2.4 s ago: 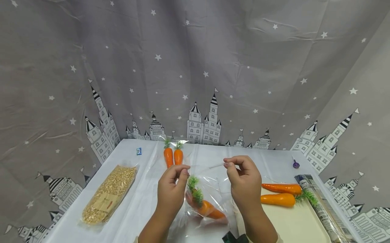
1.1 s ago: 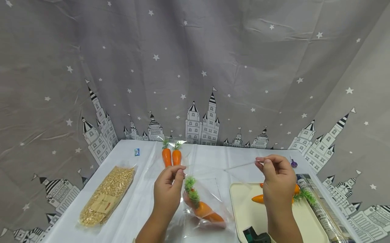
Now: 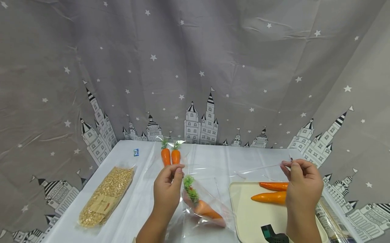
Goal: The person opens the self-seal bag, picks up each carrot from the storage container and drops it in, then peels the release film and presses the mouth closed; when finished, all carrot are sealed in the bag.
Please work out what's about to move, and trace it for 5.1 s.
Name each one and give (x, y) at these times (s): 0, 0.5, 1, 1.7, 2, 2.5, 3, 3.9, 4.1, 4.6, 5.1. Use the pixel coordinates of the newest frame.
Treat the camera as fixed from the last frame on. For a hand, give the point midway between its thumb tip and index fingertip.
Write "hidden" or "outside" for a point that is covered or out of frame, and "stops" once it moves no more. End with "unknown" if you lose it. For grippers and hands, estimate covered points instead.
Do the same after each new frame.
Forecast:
thin clear release film strip: (261, 169) (264, 171) (266, 173) (271, 172) (272, 173) (295, 177) hidden hidden hidden hidden hidden
right hand: (284, 160) (295, 160) (304, 161) (313, 164) (313, 165) (313, 168) (322, 171) (335, 155) (312, 159) (296, 163) (300, 162)

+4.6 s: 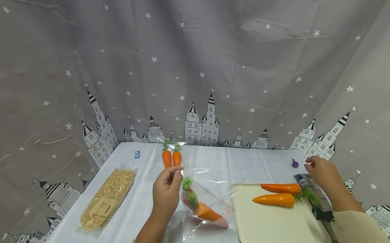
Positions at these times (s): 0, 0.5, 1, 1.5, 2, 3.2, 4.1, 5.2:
right hand: (298, 164) (302, 163) (299, 158) (280, 156) (258, 165) (233, 183) (227, 179) (230, 176)

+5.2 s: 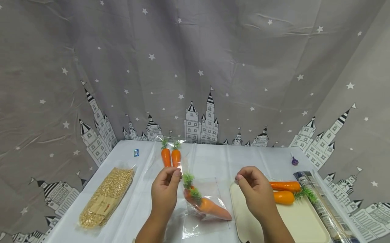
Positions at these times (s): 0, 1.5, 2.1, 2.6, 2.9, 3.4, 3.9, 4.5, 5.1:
left hand: (173, 171) (175, 172) (175, 176) (176, 176) (178, 174) (180, 173) (183, 176) (192, 184) (182, 178)
right hand: (230, 175) (238, 173) (241, 179) (244, 177) (240, 175) (241, 174) (218, 180) (193, 188) (209, 189)

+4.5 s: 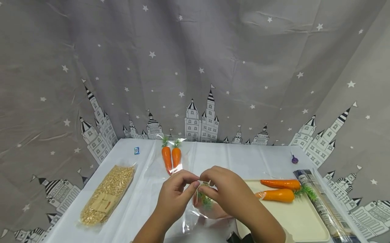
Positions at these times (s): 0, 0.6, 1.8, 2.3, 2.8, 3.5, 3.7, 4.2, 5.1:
clear bag with two carrots: (208, 201) (206, 201) (205, 198) (206, 198) (203, 193) (206, 188) (205, 187) (204, 184) (208, 171)
left hand: (192, 182) (182, 176) (173, 173) (192, 197) (189, 193) (188, 187) (189, 186) (189, 180) (192, 167)
right hand: (193, 185) (209, 187) (227, 177) (226, 172) (207, 198) (207, 195) (206, 193) (205, 189) (208, 176)

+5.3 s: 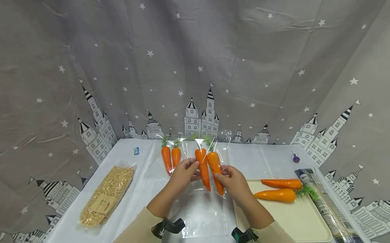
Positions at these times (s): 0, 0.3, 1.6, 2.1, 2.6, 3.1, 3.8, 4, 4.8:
clear bag with two carrots: (208, 165) (209, 158) stops
left hand: (193, 162) (193, 156) (192, 152) (192, 154) (190, 148) (197, 172) (198, 207) (197, 210) (199, 210)
right hand: (208, 171) (209, 165) (209, 160) (209, 160) (215, 159) (216, 169) (218, 197) (216, 202) (210, 210)

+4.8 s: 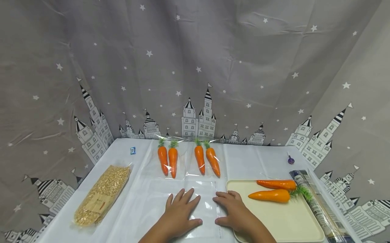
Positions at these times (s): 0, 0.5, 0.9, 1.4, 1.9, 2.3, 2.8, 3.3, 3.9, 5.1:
left hand: (195, 209) (194, 207) (193, 207) (192, 203) stops
right hand: (206, 210) (206, 210) (206, 210) (207, 210) (209, 210) (211, 203) (229, 191) (253, 188) (269, 191) (271, 196)

